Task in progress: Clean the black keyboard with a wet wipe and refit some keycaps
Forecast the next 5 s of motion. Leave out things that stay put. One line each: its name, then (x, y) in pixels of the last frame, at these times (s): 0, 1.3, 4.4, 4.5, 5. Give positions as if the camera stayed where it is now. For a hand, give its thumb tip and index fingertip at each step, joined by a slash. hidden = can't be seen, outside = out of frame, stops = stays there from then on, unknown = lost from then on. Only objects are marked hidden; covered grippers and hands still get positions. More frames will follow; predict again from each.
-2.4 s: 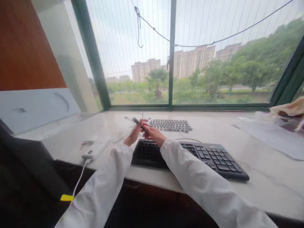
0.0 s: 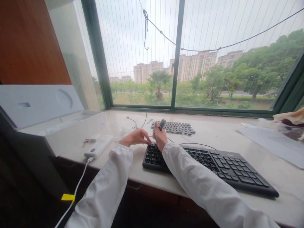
right hand: (155, 121)/(158, 131) (156, 122)/(155, 127) (156, 124)/(154, 128) (155, 125)/(153, 130) (153, 125)/(151, 131)

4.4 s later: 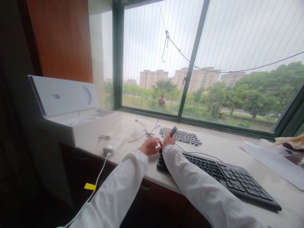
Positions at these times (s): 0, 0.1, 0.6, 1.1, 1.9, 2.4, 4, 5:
grey pen-shaped keycap puller: (172, 133) (172, 132) (169, 132) (168, 132) (181, 133) (174, 133) hidden (162, 132)
left hand: (161, 147)/(161, 147) (161, 147)/(161, 146) (159, 148)/(161, 149) (157, 147)/(159, 148) (162, 147)/(161, 147) (161, 147)/(162, 146) (159, 146)/(159, 148) (155, 146)/(155, 149)
right hand: (168, 130)/(165, 134) (167, 131)/(165, 135) (166, 130)/(163, 136) (165, 130)/(162, 135) (176, 129)/(174, 134) (169, 130)/(166, 135) unknown

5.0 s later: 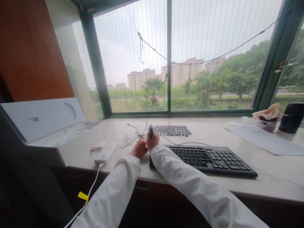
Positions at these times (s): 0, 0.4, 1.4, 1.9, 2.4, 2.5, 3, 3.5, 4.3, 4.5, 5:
grey pen-shaped keycap puller: (151, 132) (154, 129) (159, 144) (161, 142) (159, 146) (160, 145) (160, 145) (160, 144) (160, 144) (159, 145) (161, 140)
small black keycap: hidden hidden hidden (152, 141) (149, 129) (150, 127) (152, 127) (153, 127) hidden hidden hidden
left hand: (147, 147)/(148, 150) (152, 144)/(151, 143) (154, 146)/(154, 143) (152, 142)/(153, 140) (150, 130)/(150, 129) (151, 128)/(151, 127) (154, 124)/(152, 124) (155, 126)/(153, 126) (155, 123)/(155, 123) (161, 127)/(158, 129) (161, 131)/(155, 136)
right hand: (149, 131)/(146, 135) (151, 128)/(150, 132) (161, 145)/(158, 143) (164, 143)/(161, 142) (161, 147)/(160, 146) (161, 147)/(160, 146) (161, 148)/(160, 147) (161, 148)/(160, 147) (161, 148)/(160, 146) (160, 147)/(159, 146) (162, 139)/(161, 138)

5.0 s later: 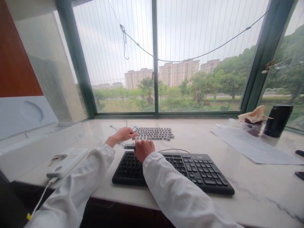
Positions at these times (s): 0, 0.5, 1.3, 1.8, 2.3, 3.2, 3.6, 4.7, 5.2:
grey pen-shaped keycap puller: (131, 147) (142, 142) (136, 154) (122, 159) (108, 154) (106, 153) (104, 155) stops
white wet wipe: (94, 147) (94, 147) (94, 147) (94, 147) (94, 147) (94, 147) (113, 150) (167, 157) (160, 176)
left hand: (138, 135)/(133, 140) (116, 152)/(116, 164) (115, 162)/(117, 161) (117, 165)/(120, 162) (106, 160)/(109, 158) (102, 149)/(97, 150) unknown
right hand: (136, 145)/(137, 143) (147, 144)/(148, 142) (145, 151)/(143, 151) (131, 160)/(129, 151) (131, 166)/(132, 165) (179, 138)/(179, 140) (178, 141)/(180, 145) (173, 144)/(169, 150) (178, 151)/(175, 154)

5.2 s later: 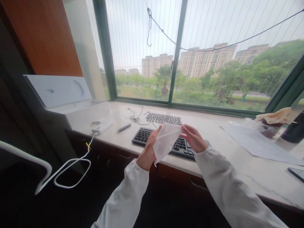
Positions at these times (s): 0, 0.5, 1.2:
white wet wipe: (166, 139) (155, 165) (95, 201)
left hand: (164, 125)/(169, 130) (146, 145)/(151, 146) outside
right hand: (182, 127)/(179, 131) (158, 152)/(156, 148) (93, 197)/(93, 198)

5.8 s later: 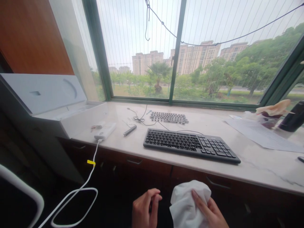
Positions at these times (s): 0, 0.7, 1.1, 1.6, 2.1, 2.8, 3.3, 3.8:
white wet wipe: (189, 204) (157, 116) (152, 129) (153, 131) (162, 133) (181, 135) (198, 138) hidden
left hand: (154, 192)/(157, 188) (145, 138)/(147, 135) stops
right hand: (195, 186)/(190, 186) (164, 120)/(159, 121) (158, 131)/(149, 130) (160, 131)/(151, 131) (170, 131)/(160, 133) (188, 133)/(176, 135) (204, 137)/(194, 138) unknown

